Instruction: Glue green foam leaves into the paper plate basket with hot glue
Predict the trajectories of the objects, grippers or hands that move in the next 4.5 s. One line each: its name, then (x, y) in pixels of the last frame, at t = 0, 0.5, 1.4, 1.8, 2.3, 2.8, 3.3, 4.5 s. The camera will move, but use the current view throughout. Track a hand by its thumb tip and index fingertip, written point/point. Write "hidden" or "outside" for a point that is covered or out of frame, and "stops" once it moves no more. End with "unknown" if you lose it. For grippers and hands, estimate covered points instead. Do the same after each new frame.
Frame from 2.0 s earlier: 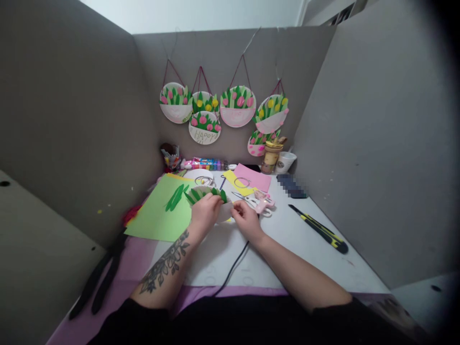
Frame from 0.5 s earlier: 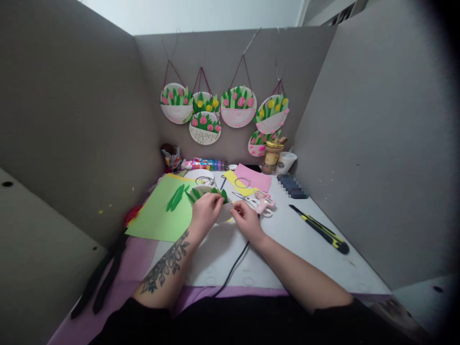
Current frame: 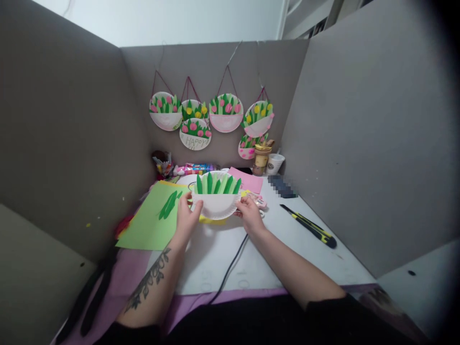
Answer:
white paper plate basket with leaves: (217, 195) (220, 196) (221, 196) (221, 199) (221, 199) (228, 197) (220, 199) (222, 197)
left hand: (200, 201)/(193, 195) (205, 205)/(202, 206) (203, 204)/(204, 207) (195, 201)/(198, 204) (196, 203)/(200, 203) (204, 206)/(207, 208) (195, 201)/(198, 206) (178, 203)/(180, 202)
right hand: (236, 201)/(239, 202) (232, 206)/(235, 199) (242, 196)/(240, 196) (248, 198)/(243, 198) (250, 197)/(245, 197) (243, 200)/(247, 195) (247, 198)/(245, 199) (242, 201)/(244, 205)

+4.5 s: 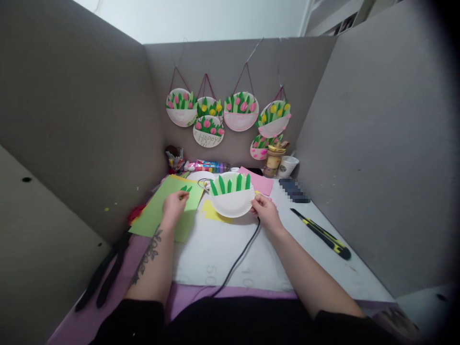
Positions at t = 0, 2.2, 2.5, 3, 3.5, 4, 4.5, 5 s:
white paper plate basket with leaves: (231, 195) (221, 216) stops
pink hot glue gun: hidden (259, 202) (258, 198) (250, 206) (250, 206) (244, 207) (235, 216) (234, 217)
left hand: (188, 197)/(189, 196) (174, 192)/(169, 192) (180, 188)/(182, 187) (194, 188)/(195, 192) (207, 201)/(206, 199) (207, 198)/(203, 199) (205, 205)/(201, 206) (206, 206)/(202, 208)
right hand: (250, 200)/(252, 204) (255, 209)/(264, 197) (253, 199)/(256, 197) (247, 199)/(243, 202) (244, 202)/(241, 206) (237, 208)/(234, 212) (231, 229)/(219, 213) (231, 230)/(217, 215)

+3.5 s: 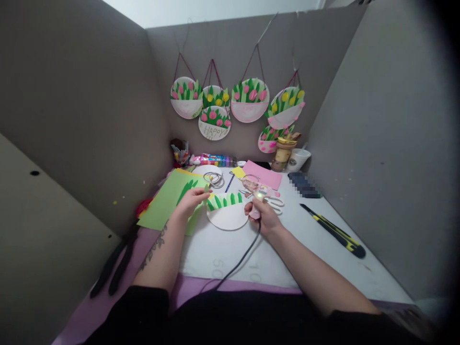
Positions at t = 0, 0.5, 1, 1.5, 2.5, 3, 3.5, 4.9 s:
pink hot glue gun: (257, 201) (251, 202) (242, 212) (242, 212) (241, 213) (240, 214) (239, 213) (245, 206)
light green foam leaf: (208, 194) (210, 194) (209, 201) (211, 203) (207, 201) (206, 198) (206, 194) (212, 201)
left hand: (213, 195)/(212, 193) (213, 192)/(209, 193) (211, 199)/(206, 201) (212, 201)/(208, 202) (208, 196)/(205, 198) (207, 196)/(203, 196) (205, 190)/(202, 191) (210, 210)/(208, 202)
right hand: (252, 197)/(248, 200) (244, 203)/(241, 207) (238, 224)/(226, 208) (239, 226)/(224, 210) (239, 227)/(224, 211) (238, 227)/(223, 212) (239, 228)/(223, 213) (241, 219)/(231, 203)

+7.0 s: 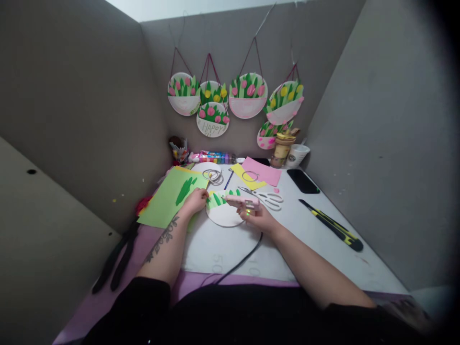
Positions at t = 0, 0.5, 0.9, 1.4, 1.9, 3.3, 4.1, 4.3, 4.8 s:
left hand: (204, 198)/(208, 198) (203, 202)/(210, 202) (208, 203)/(208, 203) (208, 205)/(210, 204) (208, 199)/(210, 201) (214, 211)/(211, 202) (184, 189)/(181, 191) (193, 190)/(188, 191) (192, 191)/(191, 190)
right hand: (240, 214)/(233, 203) (239, 214)/(231, 201) (240, 214)/(230, 199) (239, 213)/(230, 199) (240, 215)/(233, 204) (239, 214)/(231, 201) (241, 209)/(240, 204) (242, 207)/(241, 203) (244, 204)/(243, 200)

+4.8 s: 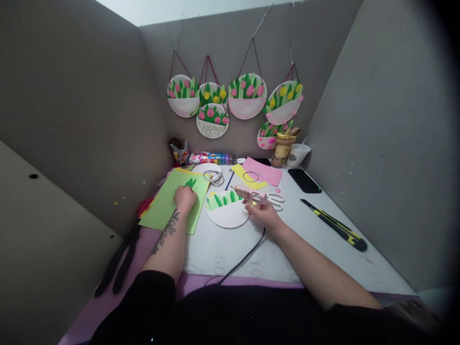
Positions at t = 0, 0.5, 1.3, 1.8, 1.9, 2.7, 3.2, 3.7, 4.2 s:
dark green foam leaf: hidden (181, 189) (180, 185) (191, 187) (194, 188) (209, 189) (214, 187) (225, 191) (226, 195)
left hand: (193, 193)/(192, 192) (185, 193)/(181, 190) (176, 189)/(177, 190) unknown

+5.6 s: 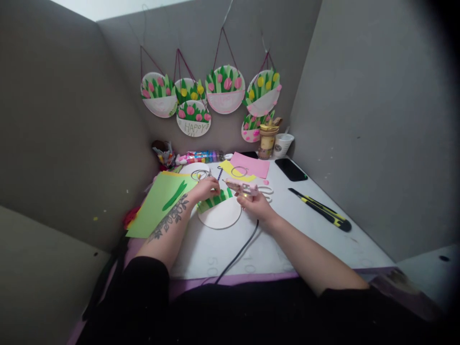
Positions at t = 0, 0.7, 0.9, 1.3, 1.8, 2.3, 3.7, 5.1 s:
dark green foam leaf: (214, 196) (207, 196) (207, 196) (205, 194) (208, 200) (209, 203) stops
left hand: (217, 194)/(219, 196) (203, 188)/(198, 181) (211, 190)/(205, 185) (198, 185)/(195, 189) (205, 199)/(202, 196) (207, 203)/(204, 206) (210, 205)/(211, 200) (214, 193)/(212, 192)

